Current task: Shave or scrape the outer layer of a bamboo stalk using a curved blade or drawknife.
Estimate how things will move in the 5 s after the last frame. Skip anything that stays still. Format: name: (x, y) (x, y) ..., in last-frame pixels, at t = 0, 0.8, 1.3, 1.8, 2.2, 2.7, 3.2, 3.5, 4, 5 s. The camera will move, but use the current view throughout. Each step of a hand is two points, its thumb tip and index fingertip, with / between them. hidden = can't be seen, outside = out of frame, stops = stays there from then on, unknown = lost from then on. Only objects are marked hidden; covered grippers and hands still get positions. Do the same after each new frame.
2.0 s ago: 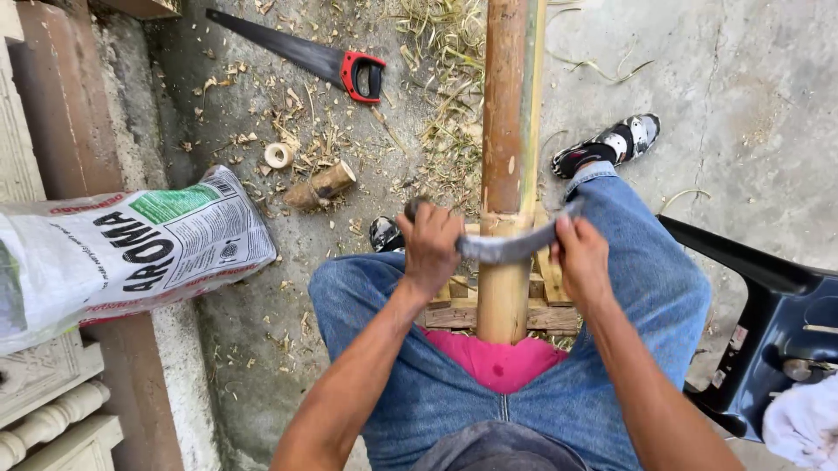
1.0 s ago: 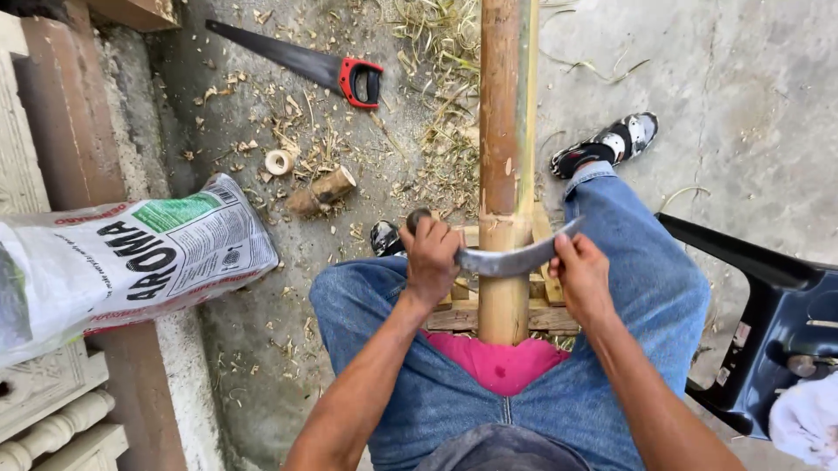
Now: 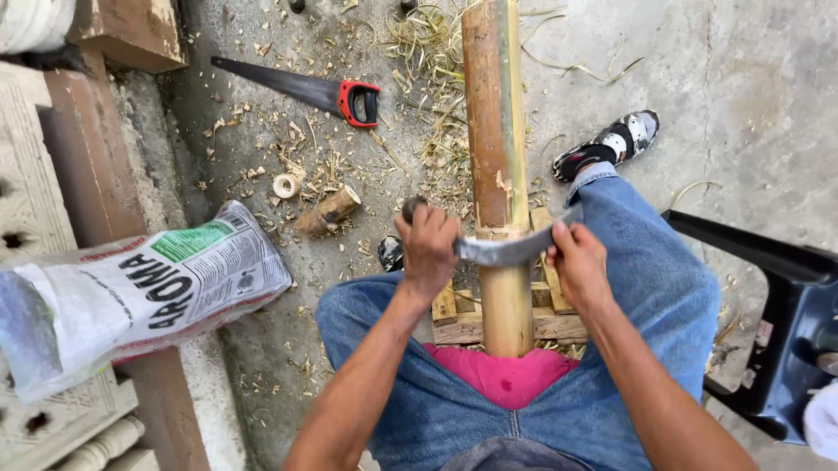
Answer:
curved steel knife: (496, 253) (488, 172) (498, 229) (484, 119) (492, 197) (482, 68) (479, 119) (490, 198) (482, 67) (484, 127)
left hand: (460, 220)/(454, 231) (455, 137)/(452, 149) (465, 202)/(461, 208) (453, 96)/(451, 104) (467, 161)/(459, 172) (451, 31)/(442, 49) (449, 85)/(445, 93) (463, 159)/(456, 166) (455, 25)/(444, 43) (458, 80)/(447, 101)
right hand: (557, 225)/(554, 234) (553, 145)/(548, 155) (558, 206)/(555, 214) (551, 90)/(546, 103) (559, 174)/(554, 183) (551, 37)/(545, 50) (547, 90)/(545, 105) (556, 187)/(548, 192) (552, 43)/(545, 55) (553, 110)/(544, 118)

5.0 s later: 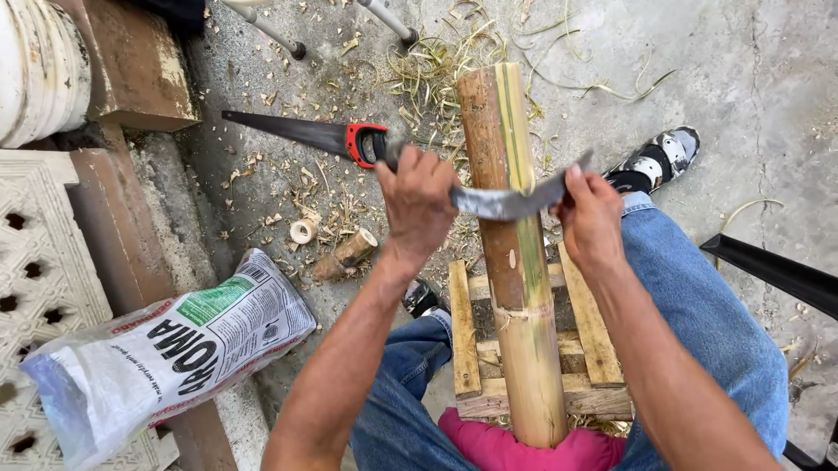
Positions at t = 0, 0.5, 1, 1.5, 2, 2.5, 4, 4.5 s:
curved steel knife: (492, 204) (482, 124) (499, 263) (475, 91) (510, 308) (484, 164) (489, 184) (521, 346)
left hand: (455, 164)/(445, 187) (441, 98)/(438, 108) (464, 232)/(453, 246) (431, 60)/(425, 73) (476, 277)/(462, 289) (445, 121)/(435, 141) (443, 165)/(440, 172) (473, 330)/(472, 333)
right hand: (576, 171)/(565, 179) (565, 76)/(559, 90) (580, 234)/(568, 238) (557, 45)/(551, 63) (588, 282)/(578, 286) (569, 136)/(559, 142) (573, 127)/(565, 137) (598, 309)/(592, 315)

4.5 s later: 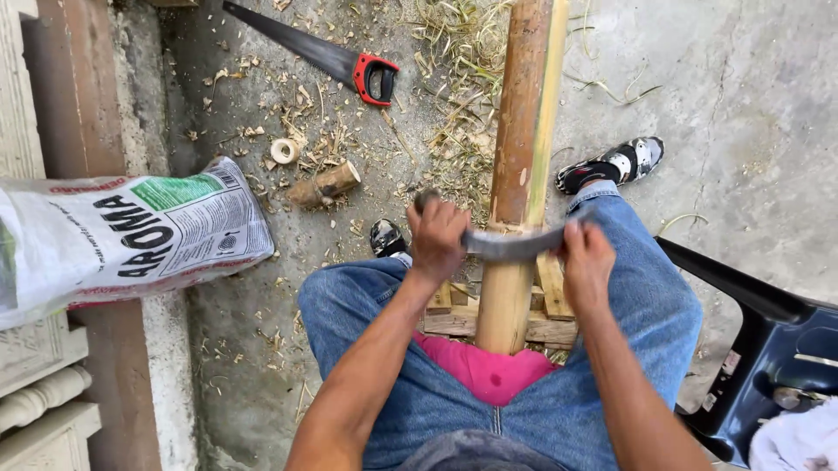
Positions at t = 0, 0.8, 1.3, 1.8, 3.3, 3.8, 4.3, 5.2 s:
curved steel knife: (503, 246) (518, 248) (528, 184) (520, 189) (501, 284) (513, 182) (503, 191) (498, 208)
left hand: (467, 221)/(467, 221) (476, 230)/(472, 234) (485, 160)/(481, 165) (479, 174)/(474, 181) (464, 257)/(460, 262) (473, 164)/(473, 171) (470, 171)/(467, 181) (465, 189)/(460, 196)
right hand: (571, 224)/(562, 233) (583, 225)/(576, 236) (600, 145)/(591, 157) (589, 154)/(582, 164) (568, 263)/(561, 270) (592, 152)/(581, 164) (578, 162)/(568, 174) (568, 170)/(561, 182)

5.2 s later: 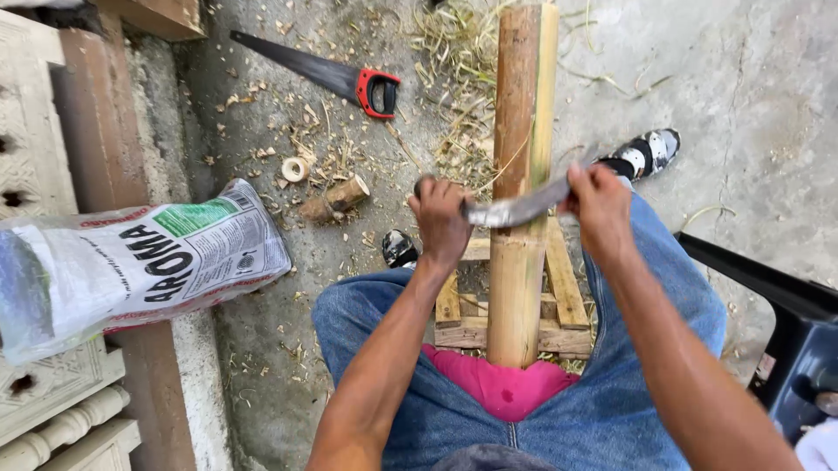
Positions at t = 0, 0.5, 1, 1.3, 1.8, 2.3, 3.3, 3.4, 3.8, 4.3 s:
curved steel knife: (504, 213) (505, 164) (496, 24) (500, 152) (497, 237) (497, 105) (495, 56) (491, 7) (489, 210) (489, 149)
left hand: (470, 196)/(465, 204) (470, 139)/(461, 149) (454, 24)/(455, 37) (469, 132)/(457, 138) (458, 204)/(452, 208) (461, 70)/(451, 87) (452, 33)/(450, 41) (447, 11)/(448, 17) (451, 185)/(447, 188) (454, 115)/(444, 128)
right hand: (574, 172)/(568, 184) (576, 121)/(566, 133) outside (571, 108)/(568, 122) (567, 219)/(558, 230) (571, 70)/(561, 84) (567, 5)/(562, 16) outside (558, 183)/(551, 196) (559, 125)/(551, 134)

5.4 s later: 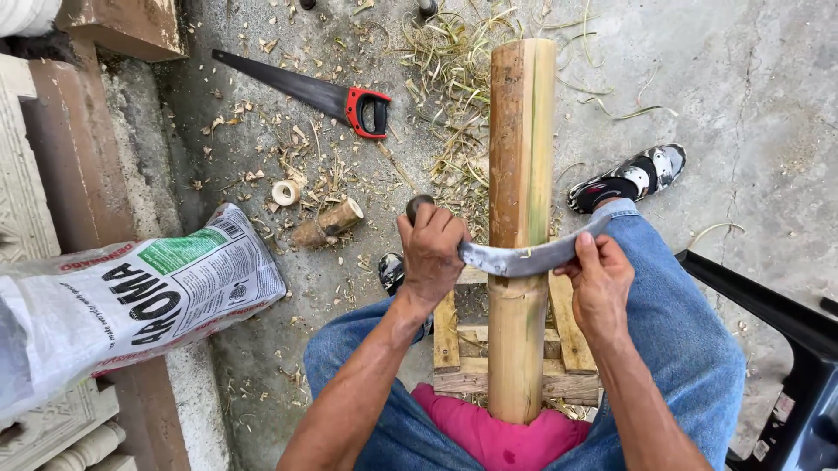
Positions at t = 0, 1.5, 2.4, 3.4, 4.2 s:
curved steel knife: (507, 262) (512, 254) (509, 23) (489, 208) (534, 296)
long thick bamboo stalk: (519, 230) (519, 230) (519, 230) (530, 247) (547, 224)
left hand: (471, 229)/(460, 240) (476, 220)/(469, 230) (453, 16)/(453, 31) (489, 212)/(495, 227) (497, 267)/(488, 274)
right hand: (588, 237)/(576, 243) (594, 232)/(581, 237) outside/(594, 1) (518, 299)/(538, 262) (614, 256)/(603, 278)

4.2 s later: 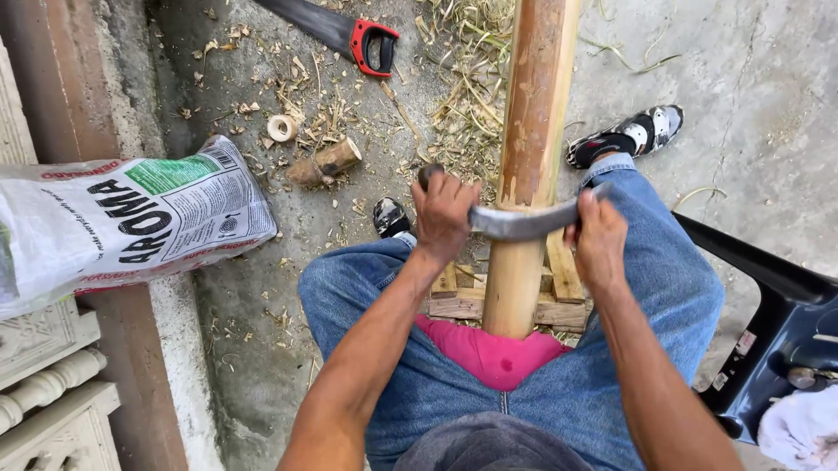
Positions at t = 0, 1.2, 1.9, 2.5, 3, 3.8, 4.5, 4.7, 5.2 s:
curved steel knife: (512, 225) (516, 172) (513, 241) (508, 231) (508, 229) (510, 215) (506, 177) (514, 135) (512, 149)
left hand: (480, 190)/(471, 197) (474, 145)/(470, 153) (475, 202)/(467, 211) (477, 194)/(469, 205) (482, 196)/(472, 207) (481, 174)/(474, 186) (481, 144)/(476, 152) (485, 98)/(477, 114) (488, 114)/(478, 129)
right hand: (587, 192)/(576, 215) (590, 129)/(582, 149) (580, 212)/(567, 225) (581, 211)/(569, 218) (577, 217)/(565, 223) (576, 192)/(565, 202) (580, 155)/(567, 164) (597, 100)/(582, 116) (585, 128)/(573, 140)

